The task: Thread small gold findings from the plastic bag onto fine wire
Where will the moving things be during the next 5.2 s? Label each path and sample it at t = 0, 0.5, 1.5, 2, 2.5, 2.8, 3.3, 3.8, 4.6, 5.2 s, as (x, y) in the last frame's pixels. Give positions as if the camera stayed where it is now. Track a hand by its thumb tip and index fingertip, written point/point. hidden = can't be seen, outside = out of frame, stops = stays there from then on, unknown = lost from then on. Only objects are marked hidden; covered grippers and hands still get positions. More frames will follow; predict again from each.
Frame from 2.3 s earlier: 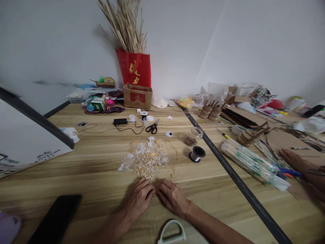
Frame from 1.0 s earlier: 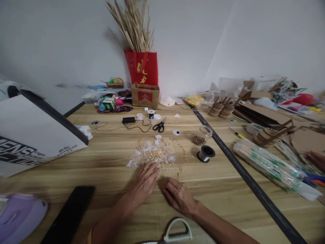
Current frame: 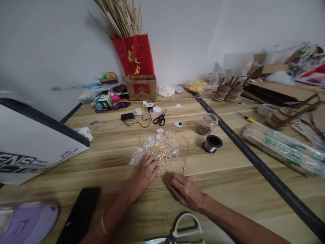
left hand: (158, 165)/(160, 166) (157, 165)/(160, 169) (160, 163)/(160, 166) (168, 163)/(168, 164) (172, 163)/(172, 164) (173, 169)/(180, 165) (164, 175)/(170, 168) (170, 165)/(174, 163) (165, 164)/(170, 164) (165, 170)/(164, 173)

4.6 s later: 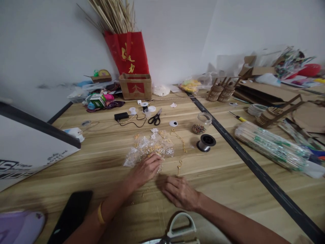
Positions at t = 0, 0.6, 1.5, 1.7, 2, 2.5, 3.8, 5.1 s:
fine wire with gold beads: (160, 188) (160, 188) (159, 197) (162, 188) (165, 179) (170, 177) (161, 174) (157, 187)
left hand: (160, 165)/(165, 165) (160, 171)/(159, 174) (159, 178)/(161, 182) (161, 181)/(163, 184) (160, 183)/(162, 187) (169, 196)/(180, 188) (152, 179)/(157, 179) (149, 186)/(149, 191)
right hand: (164, 191)/(164, 193) (164, 192)/(164, 193) (164, 202)/(164, 203) (166, 194)/(163, 192) (168, 177)/(170, 179) (170, 174)/(173, 176) (168, 171)/(170, 173) (164, 186)/(165, 188)

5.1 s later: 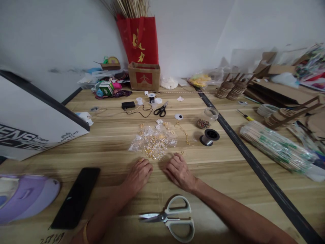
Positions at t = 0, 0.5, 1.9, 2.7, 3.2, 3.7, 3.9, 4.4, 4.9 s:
small gold finding: hidden (155, 163) (160, 167) (160, 167) (161, 167) (161, 167) (161, 167) (157, 164) hidden
left hand: (152, 169)/(151, 174) (155, 165)/(156, 167) (161, 166)/(160, 166) (161, 166)/(160, 168) (163, 167)/(161, 169) (164, 168)/(162, 169) (164, 167)/(161, 170) (158, 164)/(158, 167) (152, 173)/(157, 173)

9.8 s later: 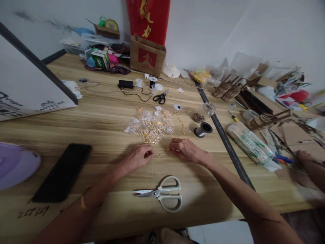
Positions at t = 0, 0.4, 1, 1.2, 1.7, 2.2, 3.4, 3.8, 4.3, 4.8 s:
left hand: (151, 155)/(152, 157) (153, 155)/(153, 159) (154, 155)/(154, 159) (154, 156)/(153, 159) (153, 155)/(153, 159) (153, 155)/(153, 158) (157, 153)/(156, 158) (157, 154)/(159, 157) (159, 154)/(161, 155) (163, 157)/(166, 148)
right hand: (172, 150)/(171, 152) (175, 155)/(174, 155) (176, 151)/(172, 150) (174, 151)/(171, 153) (171, 152)/(170, 152) (171, 152)/(169, 153) (164, 155)/(164, 155) (163, 156)/(162, 155) (163, 156)/(160, 155) (165, 154)/(162, 156)

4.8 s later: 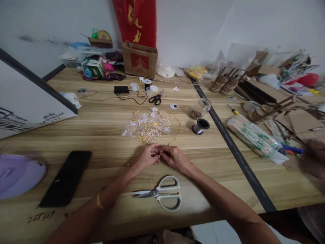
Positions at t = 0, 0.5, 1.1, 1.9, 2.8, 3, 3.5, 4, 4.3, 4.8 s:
left hand: (160, 158)/(162, 148) (161, 155)/(161, 156) (162, 155)/(163, 157) (163, 156)/(165, 156) (164, 153)/(163, 154) (164, 153)/(163, 154) (164, 152)/(163, 153) (162, 156)/(165, 158) (161, 157)/(163, 160) (159, 157)/(161, 160)
right hand: (162, 154)/(159, 157) (163, 154)/(161, 156) (167, 158)/(166, 158) (167, 155)/(166, 155) stops

